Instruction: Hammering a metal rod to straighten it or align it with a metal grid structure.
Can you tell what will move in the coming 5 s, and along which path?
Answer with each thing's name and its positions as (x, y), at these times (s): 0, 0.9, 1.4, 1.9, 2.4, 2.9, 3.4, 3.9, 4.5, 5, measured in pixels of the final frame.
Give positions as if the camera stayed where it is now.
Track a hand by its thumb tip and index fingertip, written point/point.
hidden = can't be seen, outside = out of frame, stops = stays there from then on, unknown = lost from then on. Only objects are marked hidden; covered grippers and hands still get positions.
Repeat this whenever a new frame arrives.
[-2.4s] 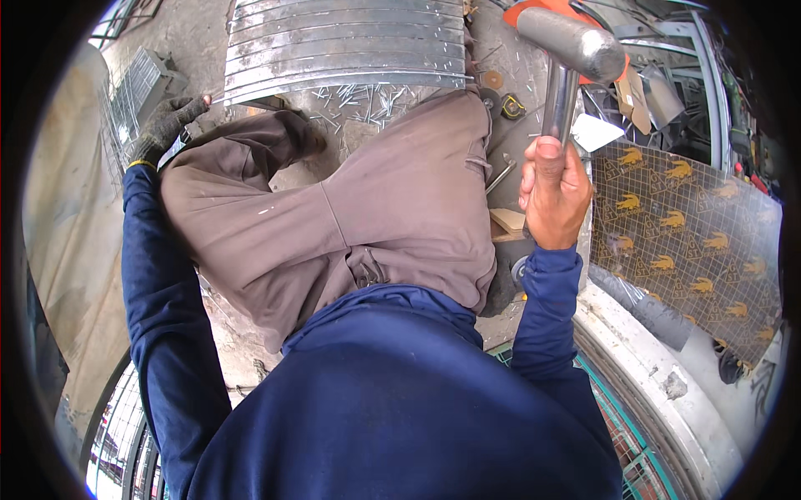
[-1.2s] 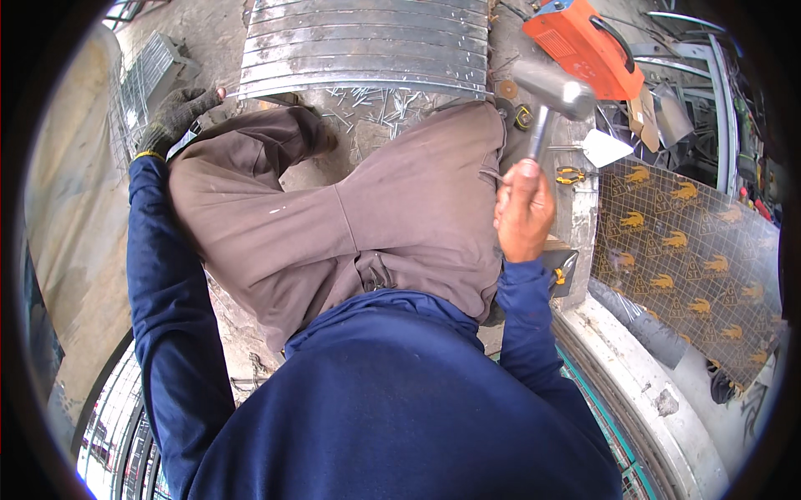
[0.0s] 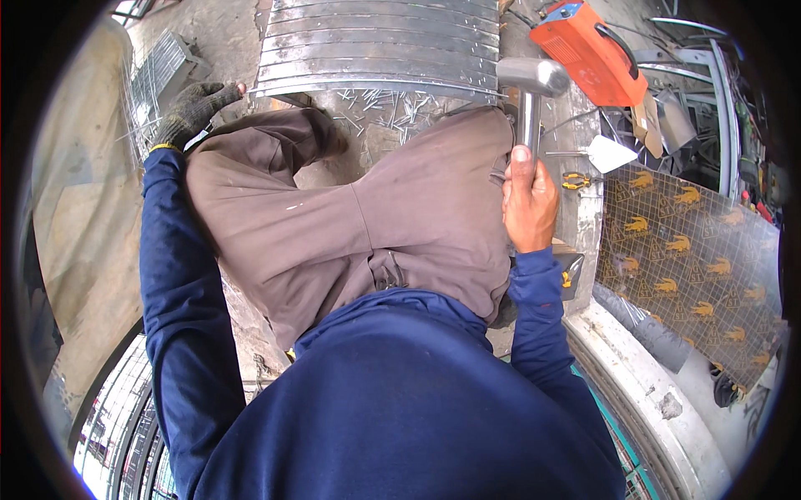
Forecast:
steel hammer: (529, 110) (481, 102) (453, 96) (446, 99) (486, 103) (467, 95) (458, 98) stops
thin metal rod: (378, 81) (376, 81) (379, 83) (383, 82) (379, 83) (368, 53) (329, 48) (348, 86) (366, 68) (363, 66)
left hand: (244, 89)/(229, 100) (249, 87)/(233, 98) (252, 89)/(235, 95) (256, 91)/(234, 102) (260, 88)/(233, 103) (250, 72)/(235, 85) outside outside outside outside
right hand: (515, 151)/(505, 177) (477, 142)/(490, 175) (455, 139)/(472, 166) (444, 137)/(458, 161) (474, 144)/(479, 166) (467, 136)/(486, 165) (454, 133)/(466, 153) (461, 132)/(463, 148) stops

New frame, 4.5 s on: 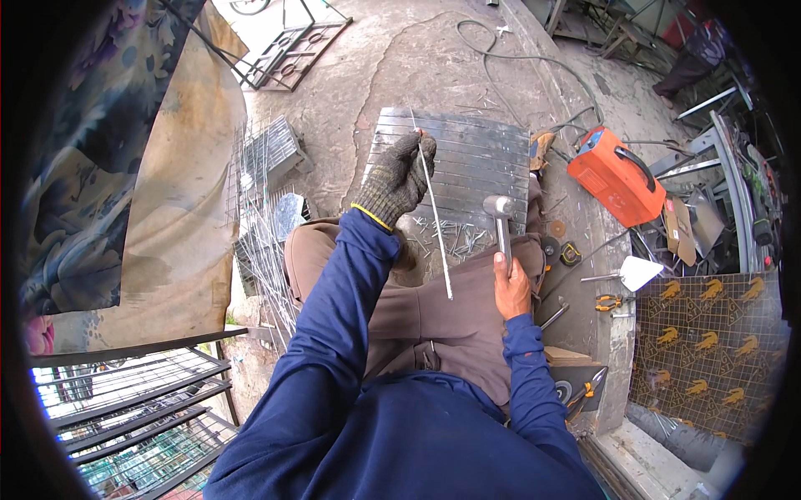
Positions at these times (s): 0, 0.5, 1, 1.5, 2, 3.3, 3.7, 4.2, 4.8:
thin metal rod: (432, 203) (430, 200) (420, 234) (422, 220) (448, 228) (454, 224) (455, 241) (455, 239) (477, 231)
left hand: (414, 131)/(419, 137) (413, 128)/(416, 136) (414, 162)/(423, 162) (415, 207)/(434, 191) (441, 278)/(458, 265) (439, 238)/(458, 227) (448, 269)/(460, 269) (449, 270)/(459, 272) (466, 231)/(487, 222)

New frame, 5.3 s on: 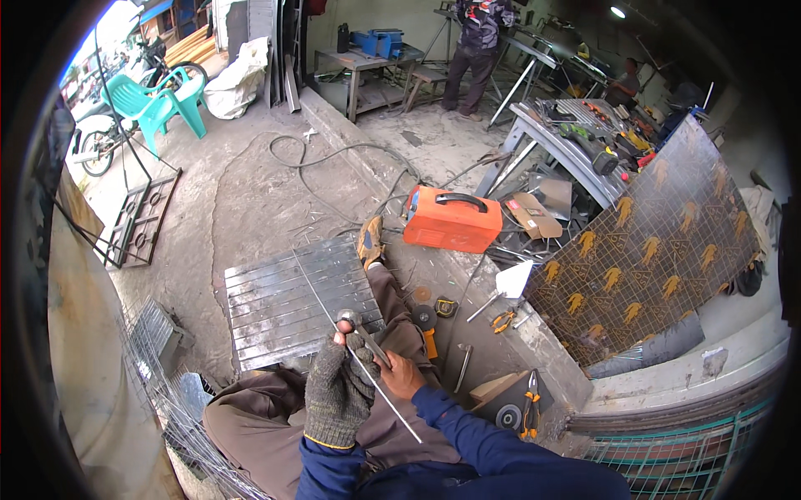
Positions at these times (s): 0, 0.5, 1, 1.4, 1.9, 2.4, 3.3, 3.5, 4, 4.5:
steel hammer: (364, 336) hidden hidden hidden (374, 325) (375, 320) (370, 313) (377, 310) (357, 329) (327, 287)
thin metal rod: (349, 349) (353, 351) (352, 351) (343, 357) (207, 363) (192, 452) hidden hidden hidden hidden
left hand: (329, 340)/(343, 324) (332, 337)/(348, 329) (318, 337)/(345, 309) (306, 336)/(341, 301) (210, 364)/(225, 355) (228, 480)/(225, 481) (267, 482)/(263, 487) (277, 448)/(272, 448) (314, 431)/(309, 425) (307, 435)/(307, 432)
right hand: (372, 362)/(381, 362) (375, 360)/(383, 360) (377, 359)/(387, 363) (378, 356)/(390, 363) (383, 347)/(391, 360) (384, 343)/(394, 356) (381, 335)/(395, 349) (387, 332)/(401, 345) (366, 351)/(389, 350) (344, 304)/(349, 277)

